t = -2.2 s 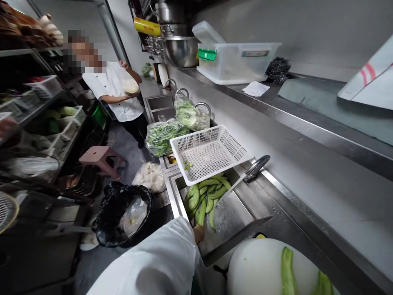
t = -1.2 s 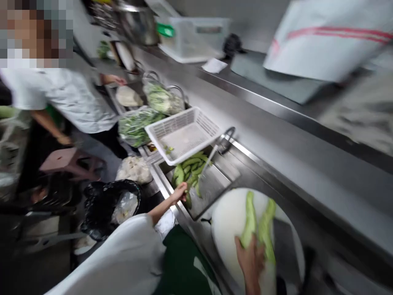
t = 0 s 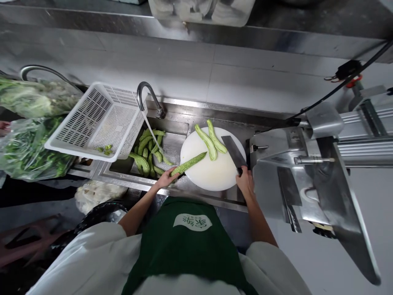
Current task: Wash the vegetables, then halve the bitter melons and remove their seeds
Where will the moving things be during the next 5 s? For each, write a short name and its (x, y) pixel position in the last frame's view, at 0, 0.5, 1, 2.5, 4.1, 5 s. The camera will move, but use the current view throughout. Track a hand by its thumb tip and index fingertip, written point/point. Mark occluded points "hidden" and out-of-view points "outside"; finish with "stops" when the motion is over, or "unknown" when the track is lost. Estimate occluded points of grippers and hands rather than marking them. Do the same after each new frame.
steel cleaver with black handle: (234, 152) (205, 158) (199, 154) (199, 156) (225, 154) hidden
long green bitter melon: (189, 164) (182, 167) (179, 166) (180, 161) (190, 144) (197, 152)
small green bitter melon tips: hidden hidden hidden (204, 155) (204, 155) (197, 172)
left hand: (179, 175)/(179, 169) (172, 173)/(171, 172) (177, 172)/(175, 171) (191, 168)/(187, 169) (193, 153)/(189, 151) (212, 183)/(215, 183)
right hand: (240, 177)/(243, 169) (214, 179)/(215, 180) (207, 170)/(209, 171) (210, 176)/(211, 177) (230, 177)/(230, 181) unknown

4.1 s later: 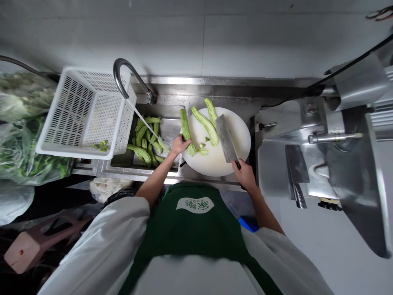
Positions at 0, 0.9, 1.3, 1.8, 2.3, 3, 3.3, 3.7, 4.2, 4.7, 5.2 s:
steel cleaver with black handle: (227, 139) hidden hidden hidden hidden (229, 160) (221, 159) (222, 160) (215, 155) (211, 150) (200, 139)
long green bitter melon: (187, 133) (196, 141) (196, 141) (196, 141) (196, 141) (182, 144) (200, 157) (207, 163) (211, 160) (211, 159) (209, 157)
small green bitter melon tips: (203, 149) (197, 165) (193, 173) hidden hidden hidden hidden hidden hidden hidden hidden
left hand: (191, 141)/(187, 139) (214, 170)/(218, 169) (201, 167)/(197, 168) unknown

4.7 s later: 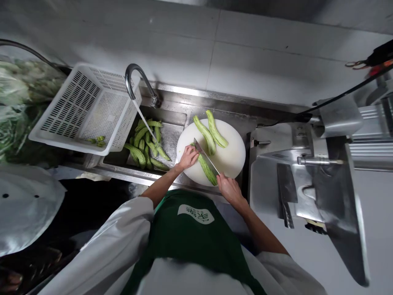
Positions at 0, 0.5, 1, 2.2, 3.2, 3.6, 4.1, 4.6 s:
steel cleaver with black handle: (207, 158) (198, 147) (203, 156) (232, 153) (234, 152) (234, 156) stops
long green bitter melon: (206, 167) (204, 165) (204, 166) (201, 172) (187, 154) (190, 158) (151, 183) (96, 216)
left hand: (198, 155)/(199, 153) (198, 156)/(200, 154) (198, 156)/(200, 154) (196, 168)/(199, 155) (187, 146)/(188, 147) (183, 139)/(190, 142) (138, 163)/(142, 168) (94, 195)/(99, 197)
right hand: (218, 178)/(220, 180) (207, 163)/(209, 165) (214, 171)/(216, 174) (233, 178)/(237, 174) (229, 171)/(231, 168) (193, 167)/(191, 170) (163, 188)/(167, 190) (116, 212)/(122, 207)

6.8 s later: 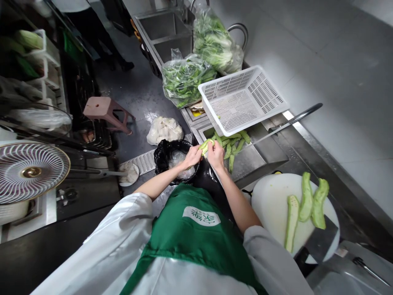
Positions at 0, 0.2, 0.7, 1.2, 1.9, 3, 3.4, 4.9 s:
left hand: (202, 150)/(202, 154) (202, 151)/(202, 154) (200, 157)/(197, 161) (198, 155)/(198, 158) (195, 157)/(196, 156) (195, 158)/(193, 156) (184, 159)/(183, 158) (201, 146)/(202, 146)
right hand: (209, 142)/(208, 146) (209, 141)/(208, 147) (211, 139)/(209, 142) (215, 135)/(212, 138) (216, 132)/(214, 138) (217, 138)/(214, 140) (221, 135)/(219, 141) (201, 146)/(199, 148)

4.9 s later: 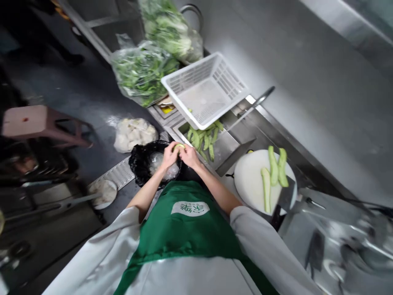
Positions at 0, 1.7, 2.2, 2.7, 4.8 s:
long green bitter melon: (179, 148) (189, 151) (256, 158) hidden (272, 180)
straight bitter melon half: (266, 189) (266, 189) (266, 189) (266, 189) (205, 142)
left hand: (180, 147)/(181, 147) (180, 155)/(181, 158) unknown
right hand: (181, 147)/(179, 150) (200, 147)/(196, 145) (281, 171)/(278, 175) unknown

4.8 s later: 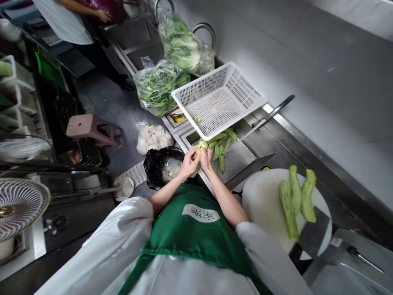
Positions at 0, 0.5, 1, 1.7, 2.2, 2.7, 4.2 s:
steel cleaver with black handle: (313, 234) (313, 234) (313, 234) (314, 231) (329, 244) (273, 203) (328, 239)
straight bitter melon half: (199, 156) (180, 144) (175, 153) (260, 192) (268, 195) (268, 195) (265, 192)
left hand: (203, 154)/(201, 153) (185, 152)/(183, 144) (185, 154)/(184, 149) (255, 194)/(253, 188) (262, 194)/(258, 190) (264, 195)/(260, 191) (268, 174)/(260, 171)
right hand: (201, 147)/(198, 153) (190, 140)/(184, 137) (184, 147)/(187, 147) (289, 250)/(303, 252) (298, 264)/(298, 262) (267, 233)/(264, 232) (272, 201)/(272, 193)

